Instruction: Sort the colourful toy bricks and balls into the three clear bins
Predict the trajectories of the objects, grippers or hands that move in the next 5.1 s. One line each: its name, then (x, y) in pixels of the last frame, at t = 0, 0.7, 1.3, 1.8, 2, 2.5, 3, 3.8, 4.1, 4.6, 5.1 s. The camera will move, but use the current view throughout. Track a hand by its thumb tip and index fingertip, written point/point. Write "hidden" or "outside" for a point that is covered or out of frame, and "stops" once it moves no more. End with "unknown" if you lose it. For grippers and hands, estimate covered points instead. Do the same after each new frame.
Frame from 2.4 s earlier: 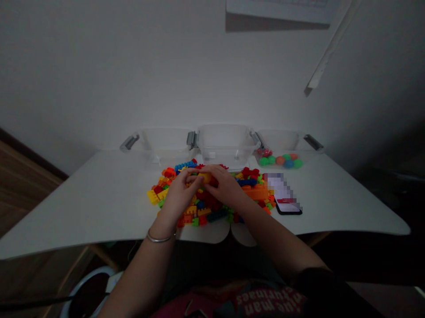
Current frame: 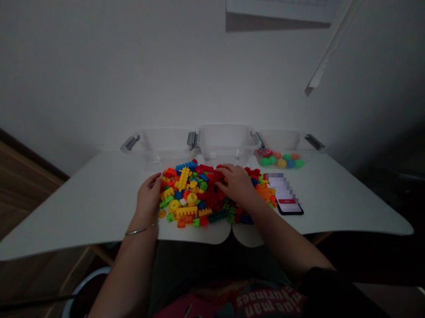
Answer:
large red toy chassis: (218, 178) (220, 172) (221, 167) (225, 171) (216, 163) (179, 135) (174, 144) (160, 161) stops
left hand: (162, 179)/(162, 175) (161, 179)/(162, 174) (201, 173)/(201, 159) (208, 172)/(209, 172) (196, 165)/(197, 165) (160, 145)/(161, 143) (165, 146)/(166, 149) (172, 163)/(172, 155) (182, 180)/(177, 175) (184, 185)/(178, 181) (183, 183)/(178, 184)
right hand: (217, 182)/(215, 171) (225, 169)/(221, 167) (238, 162)/(235, 163) (245, 171)/(241, 168) (244, 184)/(239, 177) (246, 184)/(240, 181) (235, 202)/(232, 192) (236, 195)/(232, 188) stops

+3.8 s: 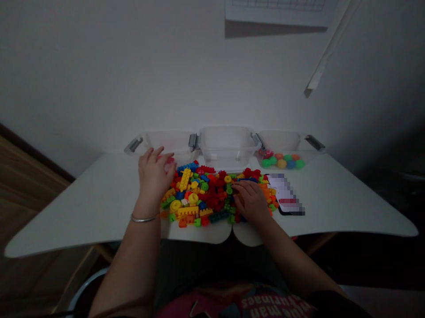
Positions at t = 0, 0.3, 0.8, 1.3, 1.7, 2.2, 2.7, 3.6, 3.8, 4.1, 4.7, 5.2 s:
yellow wheeled brick: (185, 179) (185, 179) (185, 178) (186, 177) (185, 176) (185, 171) (167, 143) (173, 144) (177, 159) stops
left hand: (174, 163)/(173, 156) (183, 180)/(178, 175) (185, 184)/(179, 181) (184, 183)/(179, 184) (183, 180)/(179, 181) (184, 175)/(180, 169) (166, 152)/(172, 144) (167, 147)/(172, 146) (168, 148)/(174, 147) (173, 151)/(175, 145) (178, 171)/(181, 167) (178, 169)/(181, 162)

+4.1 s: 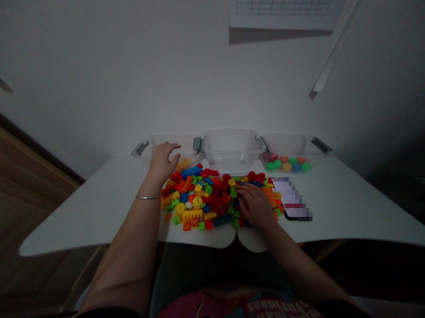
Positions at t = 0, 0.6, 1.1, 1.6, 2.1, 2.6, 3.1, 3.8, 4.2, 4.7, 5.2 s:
blue wheeled brick: (192, 171) (192, 172) (191, 169) (181, 154) (175, 145) (180, 154) (187, 166) stops
orange wheeled brick: (186, 185) (186, 185) (186, 185) (186, 185) (186, 185) (186, 185) (186, 185) (186, 184) (185, 183) (182, 180) (178, 160)
left hand: (178, 155)/(181, 149) (183, 175)/(186, 170) (183, 172)/(186, 166) (182, 161)/(182, 154) (168, 152)/(166, 144) (172, 152)/(174, 149) (175, 157)/(180, 152) (185, 184)/(182, 182) (187, 189)/(180, 184) (182, 185)/(181, 176) (172, 161)/(170, 163)

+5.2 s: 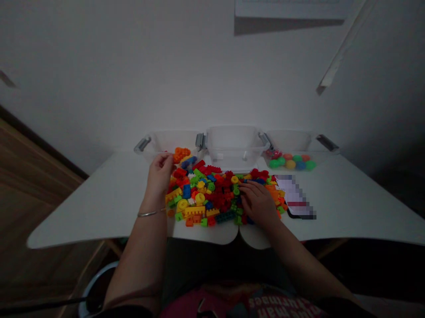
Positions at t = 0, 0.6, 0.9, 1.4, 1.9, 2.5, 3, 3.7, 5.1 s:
orange wheeled brick: (181, 155) (170, 144) (172, 150) (173, 156) (174, 162) stops
long red brick: (213, 170) (213, 170) (213, 170) (213, 170) (213, 170) (213, 170) (213, 170) hidden (208, 156)
left hand: (174, 156)/(172, 157) (164, 142)/(161, 142) (168, 144)/(169, 145) (181, 150)/(181, 144) (192, 172)/(199, 167) (192, 173)/(203, 167) (198, 171)/(204, 169) unknown

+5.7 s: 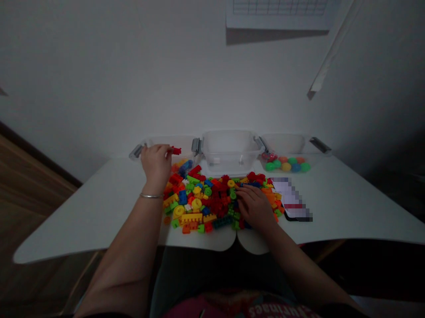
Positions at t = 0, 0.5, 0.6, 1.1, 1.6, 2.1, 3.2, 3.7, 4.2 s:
red studded toy piece: (216, 185) (216, 185) (216, 185) (218, 184) (219, 183) (221, 182) (189, 153) (174, 152) hidden
left hand: (170, 151)/(174, 152) (176, 155)/(177, 158) (179, 156)/(179, 153) (223, 192)/(227, 187) (224, 193)/(223, 187) (219, 189)/(218, 185) (181, 160)/(181, 157) (171, 154)/(171, 153) (174, 156)/(175, 158)

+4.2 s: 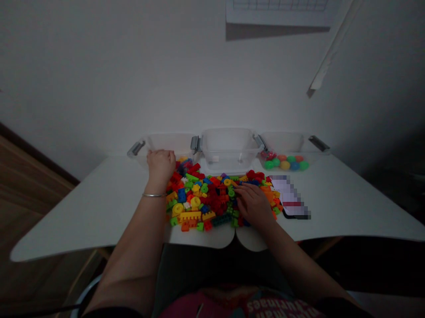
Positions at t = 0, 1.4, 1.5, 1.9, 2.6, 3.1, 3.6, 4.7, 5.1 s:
green and yellow toy piece: (230, 187) (230, 187) (230, 187) (233, 188) (225, 181) (210, 169) (164, 145) (175, 161) (175, 161)
left hand: (173, 153)/(174, 155) (231, 196)/(233, 180) (230, 195)/(233, 180) (231, 195)/(236, 178) (227, 188)/(225, 173) (213, 175)/(206, 163) (169, 146)/(157, 138) (196, 177)/(198, 167) (211, 199)/(218, 196)

